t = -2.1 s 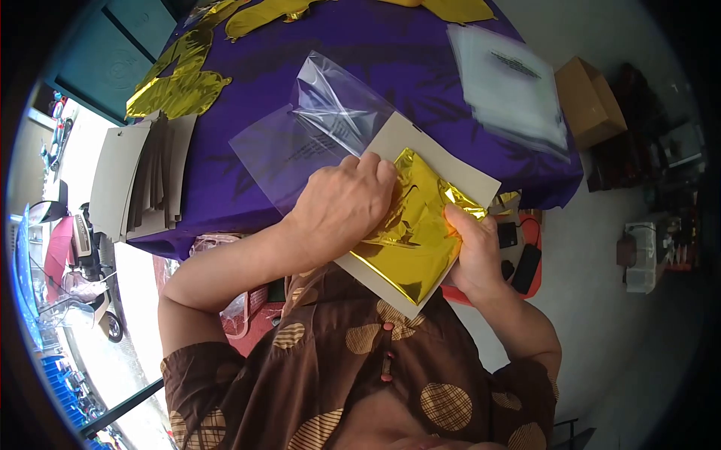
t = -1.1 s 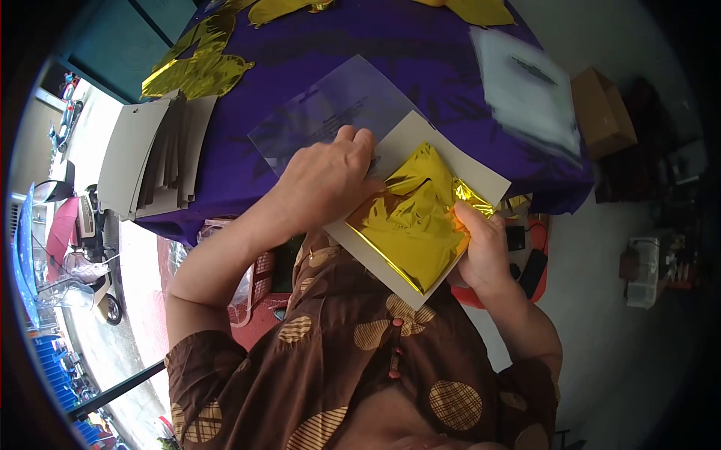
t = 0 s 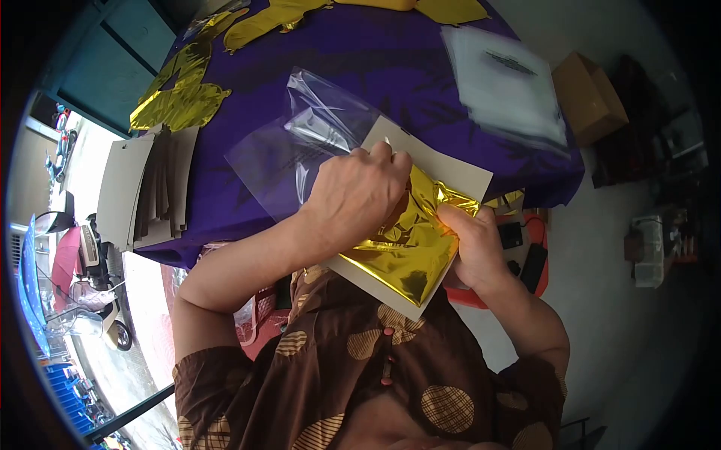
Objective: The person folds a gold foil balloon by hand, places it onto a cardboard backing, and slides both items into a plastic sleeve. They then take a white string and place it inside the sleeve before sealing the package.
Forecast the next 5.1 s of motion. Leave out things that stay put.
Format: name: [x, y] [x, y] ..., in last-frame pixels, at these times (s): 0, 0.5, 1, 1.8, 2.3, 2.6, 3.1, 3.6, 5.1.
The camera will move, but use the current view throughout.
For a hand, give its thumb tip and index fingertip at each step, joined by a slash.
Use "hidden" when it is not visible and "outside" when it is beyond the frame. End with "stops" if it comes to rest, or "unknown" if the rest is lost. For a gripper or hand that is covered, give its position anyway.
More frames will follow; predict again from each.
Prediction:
folded gold foil balloon: [408, 231] [399, 229] [393, 230] [404, 209] [407, 214] [406, 213] [408, 212] [409, 210] [412, 223]
clear plastic sleeve: [310, 152] [309, 152] [305, 159] [330, 137] [330, 139] [330, 139] [330, 139] [330, 139] [319, 145]
left hand: [393, 185]/[383, 171] [360, 207]/[342, 195] [350, 215]/[339, 190] [325, 194]/[335, 154] [382, 215]/[400, 158] unknown
right hand: [441, 210]/[431, 196] [433, 209]/[422, 204] [431, 209]/[418, 205] [449, 199]/[440, 192] [445, 203]/[435, 187] [465, 196]/[439, 189] [471, 196]/[438, 188] [439, 207]/[430, 191] [441, 213]/[434, 200]

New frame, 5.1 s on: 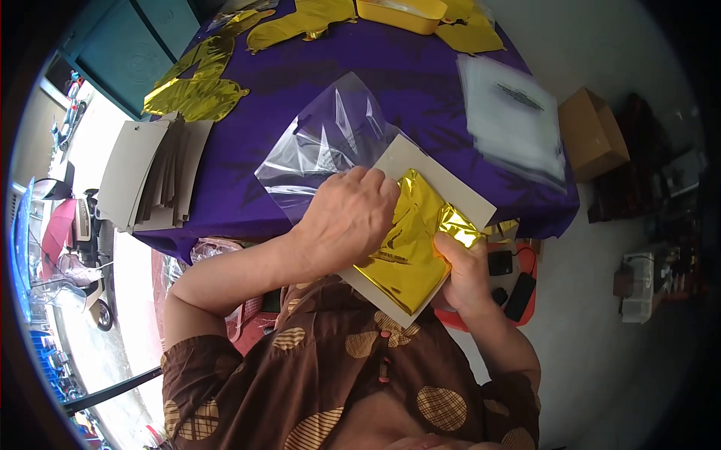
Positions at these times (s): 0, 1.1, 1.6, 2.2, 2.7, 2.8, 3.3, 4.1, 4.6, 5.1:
folded gold foil balloon: [410, 241] [402, 238] [394, 235] [360, 229] [358, 296] [357, 300] [364, 294] [343, 96] [344, 120] [344, 120]
cardboard backing card: [403, 229] [397, 228] [389, 222] [357, 211] [362, 283] [360, 288] [368, 280] [346, 95] [347, 117] [347, 117]
clear plastic sleeve: [332, 157] [336, 165] [343, 178] [333, 146] [364, 223] [362, 224] [365, 275] [344, 95] [340, 114] [344, 115]
left hand: [380, 208]/[376, 201] [345, 230]/[342, 214] [351, 263]/[360, 238] [301, 222]/[313, 198] [315, 277]/[328, 252] [313, 284]/[327, 260] [320, 328]/[333, 299] [307, 116]/[325, 130] [301, 131]/[294, 162] [347, 151]/[354, 114]
right hand: [438, 235]/[433, 222] [432, 235]/[425, 226] [426, 239]/[415, 229] [410, 254]/[379, 238] [430, 248]/[400, 235] [420, 254]/[398, 249] [414, 307]/[399, 301] [397, 116]/[388, 139] [397, 170]/[382, 152] [378, 194]/[372, 158]

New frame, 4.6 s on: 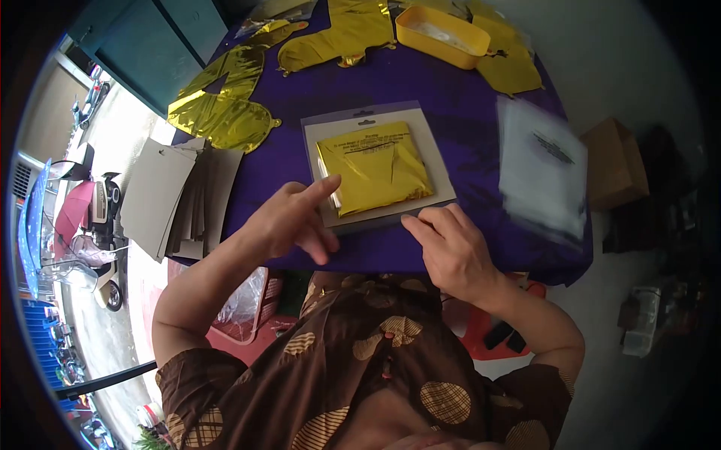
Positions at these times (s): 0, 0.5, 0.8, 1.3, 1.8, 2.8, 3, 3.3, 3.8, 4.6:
thin white string bundle: hidden hidden hidden hidden hidden hidden hidden hidden [473, 185] [455, 204]
left hand: [338, 191]/[328, 214] [381, 210]/[392, 177] [381, 207]/[393, 174] [379, 204]/[384, 170] [398, 190]/[403, 140] [410, 197]/[404, 132] [409, 208]/[401, 129] [407, 217]/[404, 132] [404, 204]/[422, 153] [414, 205]/[422, 158]
right hand: [428, 239]/[416, 221] [407, 254]/[405, 222] [404, 260]/[405, 222] [406, 258]/[405, 221] [409, 260]/[407, 225] [472, 42]/[470, 41] [469, 41]/[469, 41] [474, 12]/[481, 16] [493, 205]/[490, 191] [459, 215]/[464, 225]

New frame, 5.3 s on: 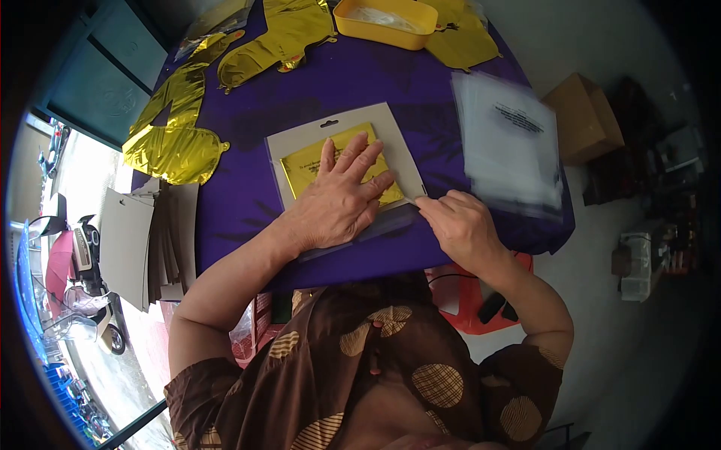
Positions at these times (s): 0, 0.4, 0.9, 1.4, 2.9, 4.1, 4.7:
thin white string bundle: [416, 200] [408, 191] [402, 184] [410, 185] [413, 200] [407, 183] [391, 161]
left hand: [371, 203]/[389, 173] [370, 206]/[389, 173] [369, 208]/[387, 171] [372, 211]/[388, 165] [378, 211]/[397, 169] [393, 227]/[393, 165] [393, 227]/[389, 162]
right hand: [428, 213]/[427, 203] [418, 205]/[432, 213] [416, 210]/[429, 210] [429, 207]/[436, 213] [427, 217]/[421, 204] [415, 201]/[430, 202] [382, 252]/[398, 191]

